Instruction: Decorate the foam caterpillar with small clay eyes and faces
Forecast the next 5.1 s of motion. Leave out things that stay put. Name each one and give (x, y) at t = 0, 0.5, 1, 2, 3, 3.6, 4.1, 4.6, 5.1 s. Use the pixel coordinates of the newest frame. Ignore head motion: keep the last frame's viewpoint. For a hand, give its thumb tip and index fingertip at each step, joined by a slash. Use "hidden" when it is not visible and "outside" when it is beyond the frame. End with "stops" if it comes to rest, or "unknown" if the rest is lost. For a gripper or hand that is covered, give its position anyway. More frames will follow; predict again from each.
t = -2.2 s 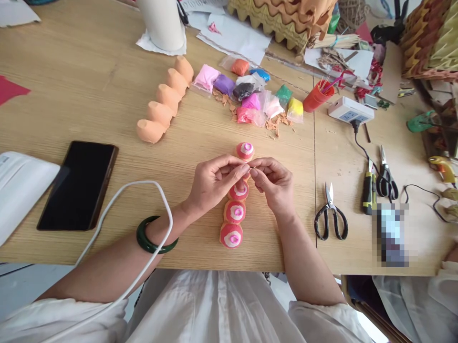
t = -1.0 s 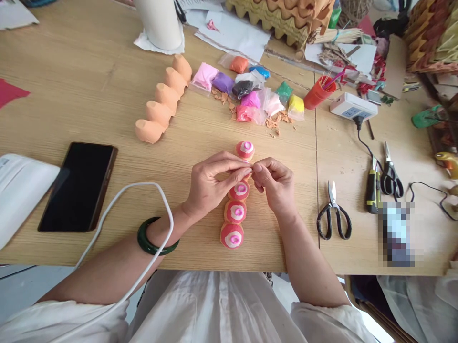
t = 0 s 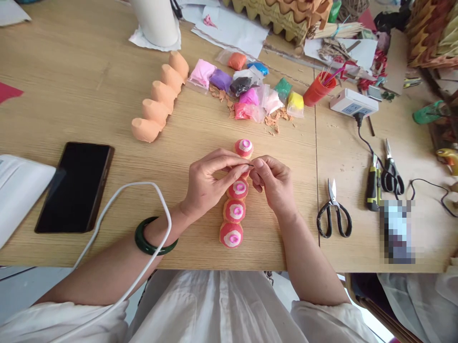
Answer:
right hand: (253, 157)/(251, 174) (250, 160)/(249, 171) (249, 161)/(247, 172) (251, 161)/(248, 173) (250, 159)/(247, 173) (244, 167)/(245, 171) (260, 153)/(260, 163) (254, 157)/(253, 166) (255, 157)/(251, 164)

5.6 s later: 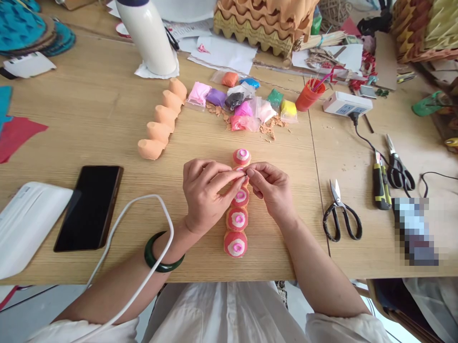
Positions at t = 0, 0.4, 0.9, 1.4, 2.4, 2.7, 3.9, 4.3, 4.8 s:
left hand: (243, 175)/(243, 175) (241, 171)/(240, 170) (241, 173)/(241, 171) (238, 172)/(248, 167) (239, 173)/(246, 170) (241, 171)/(246, 170) (239, 170)/(246, 169) (242, 173)/(245, 173) (238, 171)/(240, 173)

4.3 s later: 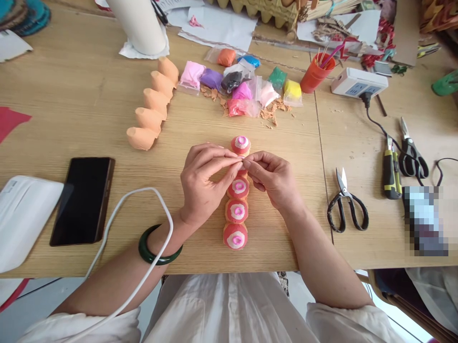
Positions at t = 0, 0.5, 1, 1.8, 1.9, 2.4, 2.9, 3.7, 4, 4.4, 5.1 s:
tiny black clay eye: (243, 160) (240, 161) (241, 160) (248, 144) (248, 145) (245, 147) stops
left hand: (240, 161)/(244, 162) (236, 159)/(238, 161) (239, 162)/(243, 163) (239, 147)/(241, 128) (242, 148)/(245, 131) (243, 149)/(244, 135) (241, 150)/(246, 136) (242, 149)/(242, 138) stops
right hand: (240, 158)/(245, 166) (236, 162)/(242, 165) (240, 158)/(245, 166) (248, 143)/(249, 149) (247, 143)/(248, 149) (247, 146)/(246, 154) (247, 146)/(247, 149) (256, 160)/(241, 151) (259, 157)/(243, 150) (259, 158)/(244, 151) (253, 161)/(242, 146)

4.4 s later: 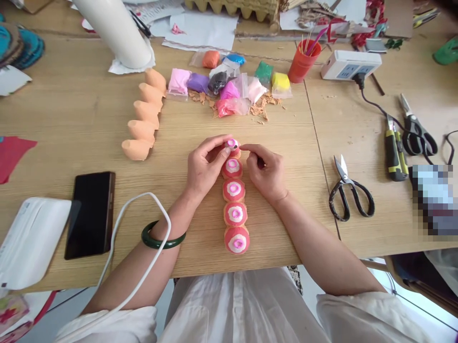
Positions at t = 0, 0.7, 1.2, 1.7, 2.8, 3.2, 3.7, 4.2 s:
left hand: (233, 148)/(233, 138) (233, 148)/(232, 137) (231, 148)/(230, 134) (235, 171)/(242, 158) (233, 162)/(236, 158) (234, 163)/(238, 161) (235, 163)/(237, 159) (235, 164)/(236, 157)
right hand: (252, 155)/(237, 150) (247, 158)/(234, 145) (256, 148)/(250, 136) (249, 149)/(243, 122) (233, 154)/(240, 167) stops

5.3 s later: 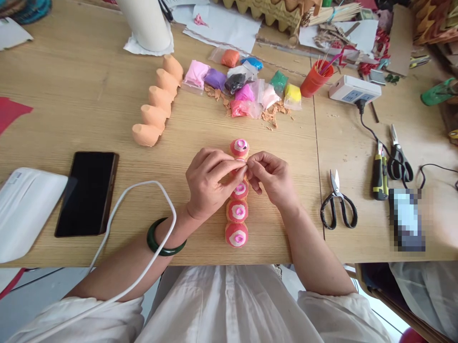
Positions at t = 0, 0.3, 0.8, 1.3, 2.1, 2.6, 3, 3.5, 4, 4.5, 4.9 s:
tiny black clay eye: (246, 163) (243, 159) (244, 160) (241, 155) (244, 160) (245, 164) (244, 162) (239, 154) (243, 160) stops
left hand: (244, 165)/(247, 165) (242, 159)/(242, 161) (241, 157)/(241, 170) (240, 154)/(239, 171) (244, 157)/(243, 172) (248, 163)/(243, 169) (244, 159)/(241, 170) (239, 152)/(247, 162) (242, 160)/(250, 159) (248, 165)/(253, 158) (248, 163)/(238, 165)
right hand: (246, 159)/(249, 170) (272, 145)/(270, 152) (254, 156)/(251, 150) (248, 166)/(236, 162) (245, 165)/(240, 162) (257, 159)/(246, 155) (261, 156)/(248, 153) (252, 159)/(244, 155) (246, 159)/(241, 173) (247, 159)/(245, 170) (244, 161)/(243, 173)

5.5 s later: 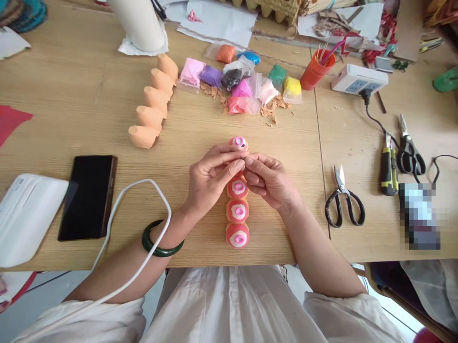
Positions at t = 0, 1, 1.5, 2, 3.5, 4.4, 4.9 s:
right hand: (244, 156)/(243, 166) (245, 156)/(243, 165) (243, 156)/(246, 171) (246, 152)/(247, 162) (243, 151)/(242, 170) (244, 156)/(245, 157) (246, 152)/(247, 156)

